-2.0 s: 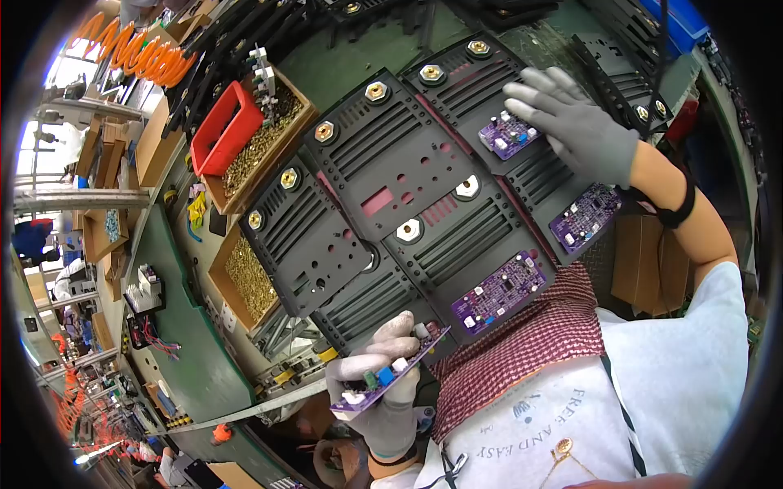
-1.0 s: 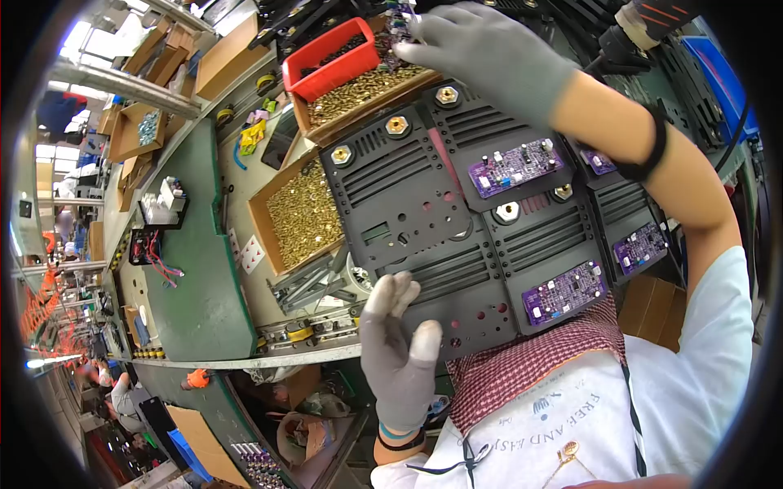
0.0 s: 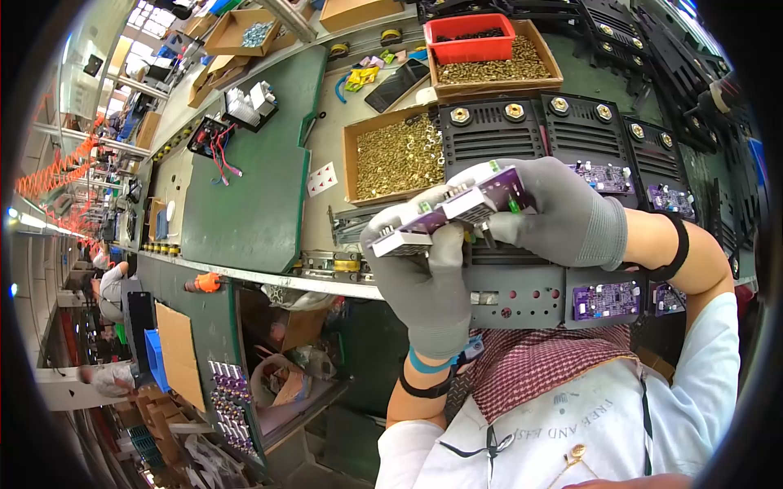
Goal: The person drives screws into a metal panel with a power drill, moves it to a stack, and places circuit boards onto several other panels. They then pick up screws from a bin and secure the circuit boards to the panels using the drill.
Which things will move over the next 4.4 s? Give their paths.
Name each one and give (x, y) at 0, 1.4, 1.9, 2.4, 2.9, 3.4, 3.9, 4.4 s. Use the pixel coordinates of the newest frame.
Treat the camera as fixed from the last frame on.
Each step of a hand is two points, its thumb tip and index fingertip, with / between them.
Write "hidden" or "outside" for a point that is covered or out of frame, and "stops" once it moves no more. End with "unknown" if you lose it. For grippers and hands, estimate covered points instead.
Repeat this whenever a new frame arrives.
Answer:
purple circuit board: (447, 210) (500, 186) stops
purple circuit board: (471, 225) (509, 293) (504, 291) (505, 288) (514, 305) stops
black and orange power drill: (724, 94) hidden hidden hidden hidden hidden hidden (686, 90)
left hand: (451, 225)/(415, 211) (429, 291)/(386, 248) (403, 297)/(386, 261) (377, 198)/(369, 183) (403, 183)/(388, 158) (421, 180)/(397, 175) (412, 185)/(398, 175) (380, 156)/(386, 149)
right hand: (488, 226)/(469, 195) (551, 310)/(546, 300) (541, 321)/(537, 304) (536, 320)/(531, 305) (544, 343)/(542, 320) unknown

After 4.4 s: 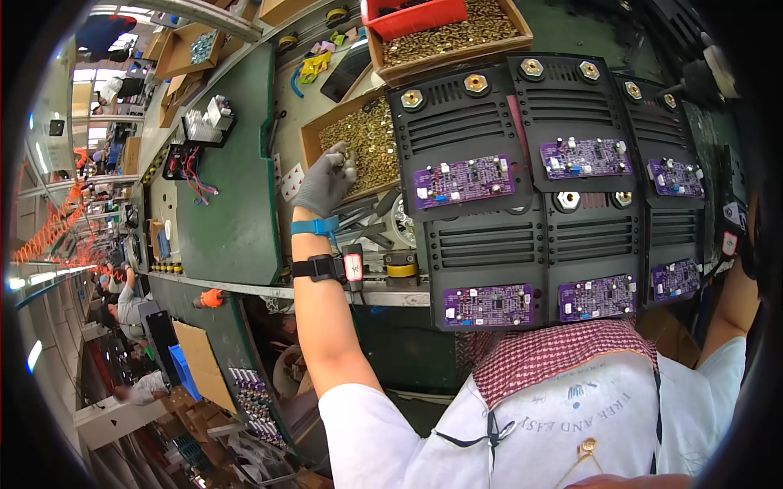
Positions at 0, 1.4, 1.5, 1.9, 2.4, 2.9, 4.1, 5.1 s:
black and orange power drill: (710, 73) (729, 245) (726, 245) (722, 240) (705, 111) (687, 109) (723, 173) (640, 182)
left hand: (339, 153)/(347, 144) (626, 166)/(633, 220) (623, 168)/(636, 216) (612, 163)/(624, 231) (607, 185)/(592, 176) (602, 192)/(580, 134) (541, 146)/(554, 139) (498, 189)/(526, 178)

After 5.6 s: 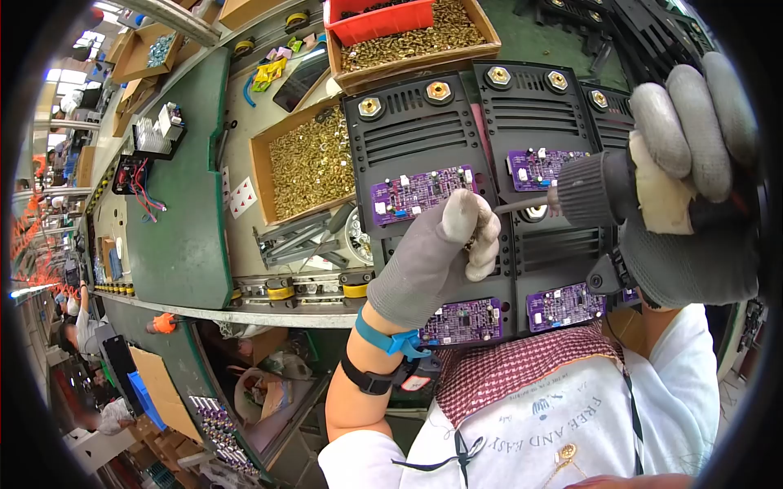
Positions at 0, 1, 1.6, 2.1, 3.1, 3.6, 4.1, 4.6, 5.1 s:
black and orange power drill: (655, 186) (643, 192) (610, 138) (582, 146) (631, 173) (566, 197) (556, 187) (508, 107) (517, 124)
left hand: (455, 190)/(486, 216) (456, 196)/(493, 198) (427, 204)/(458, 212) (444, 225)/(455, 215) (435, 204)/(471, 220) (415, 216)/(463, 216) (417, 195)/(478, 225) (452, 220)/(424, 164) (454, 218)/(426, 167)

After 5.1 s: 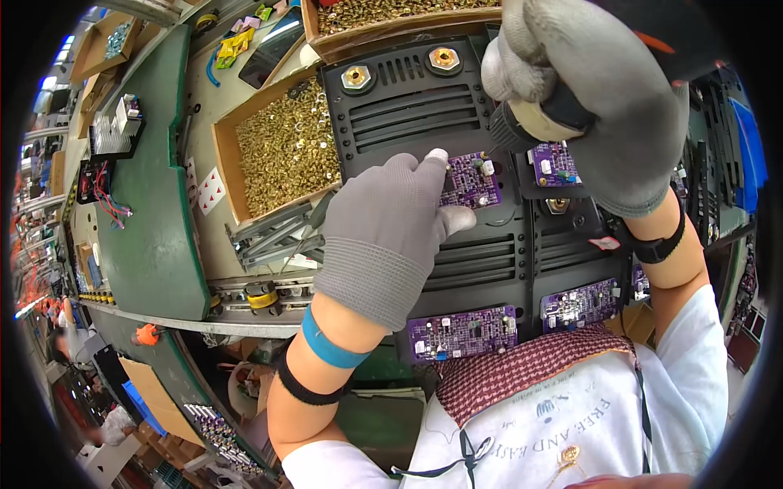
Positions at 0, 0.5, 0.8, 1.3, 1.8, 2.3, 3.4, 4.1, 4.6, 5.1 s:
black and orange power drill: (553, 110) (577, 86) (559, 114) (718, 216) (426, 467) (447, 408) (388, 395) (404, 200) (372, 275) (686, 428)
left hand: (468, 219)/(432, 154) (463, 218)/(433, 155) (466, 228)/(438, 167) (397, 175)/(394, 147) (330, 307)/(361, 286) (309, 273)/(361, 252) (324, 270)/(385, 257) (376, 244)/(365, 225) (373, 246)/(355, 221) (428, 356)/(449, 328)

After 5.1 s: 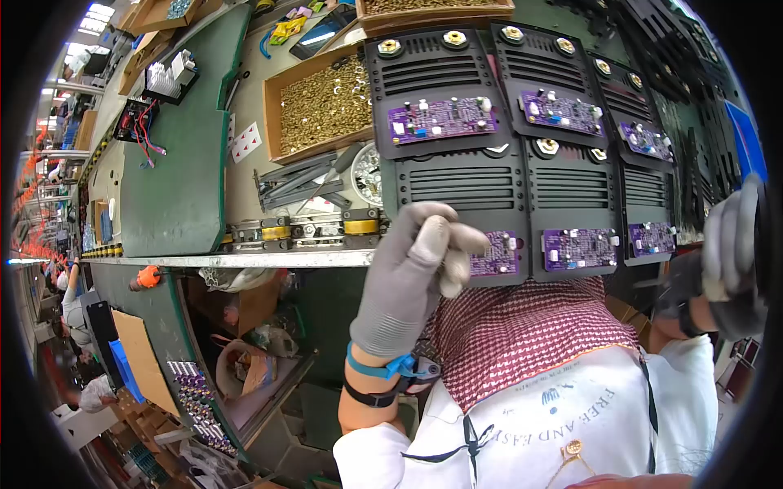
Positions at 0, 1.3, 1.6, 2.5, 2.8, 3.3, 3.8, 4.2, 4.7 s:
black and orange power drill: (724, 267) (593, 242) (574, 239) (599, 268) (498, 314) (462, 319) (452, 309) (442, 297) (405, 285)
left hand: (436, 219)/(456, 213) (507, 288)/(480, 221) (497, 283)/(485, 229) (503, 278)/(480, 235) (369, 296)/(379, 268) (379, 285)/(417, 281) (367, 287)/(411, 277) (385, 281)/(427, 285) (425, 280)/(427, 282)

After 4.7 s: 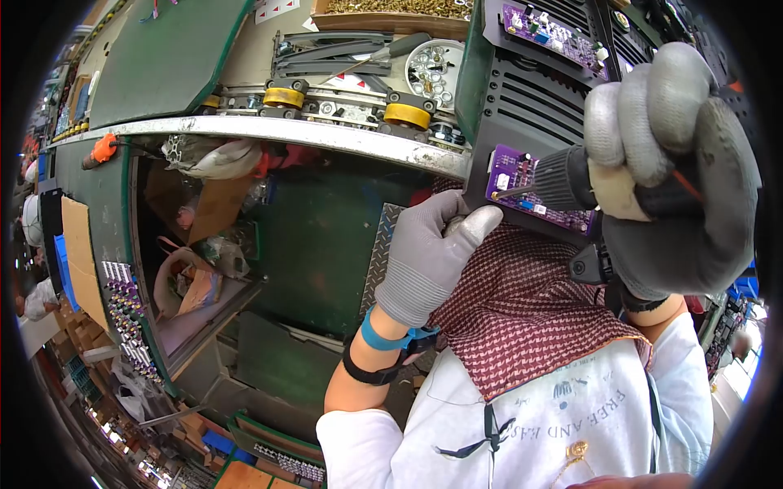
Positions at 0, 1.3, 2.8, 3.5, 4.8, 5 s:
black and orange power drill: (618, 183) (736, 307) (740, 259) (734, 260) (751, 288) (752, 291)
left hand: (495, 214)/(483, 220) (706, 212)/(688, 235) (647, 277)/(647, 206) (638, 272)/(637, 214) (676, 220)/(647, 228) (685, 196)/(657, 239)

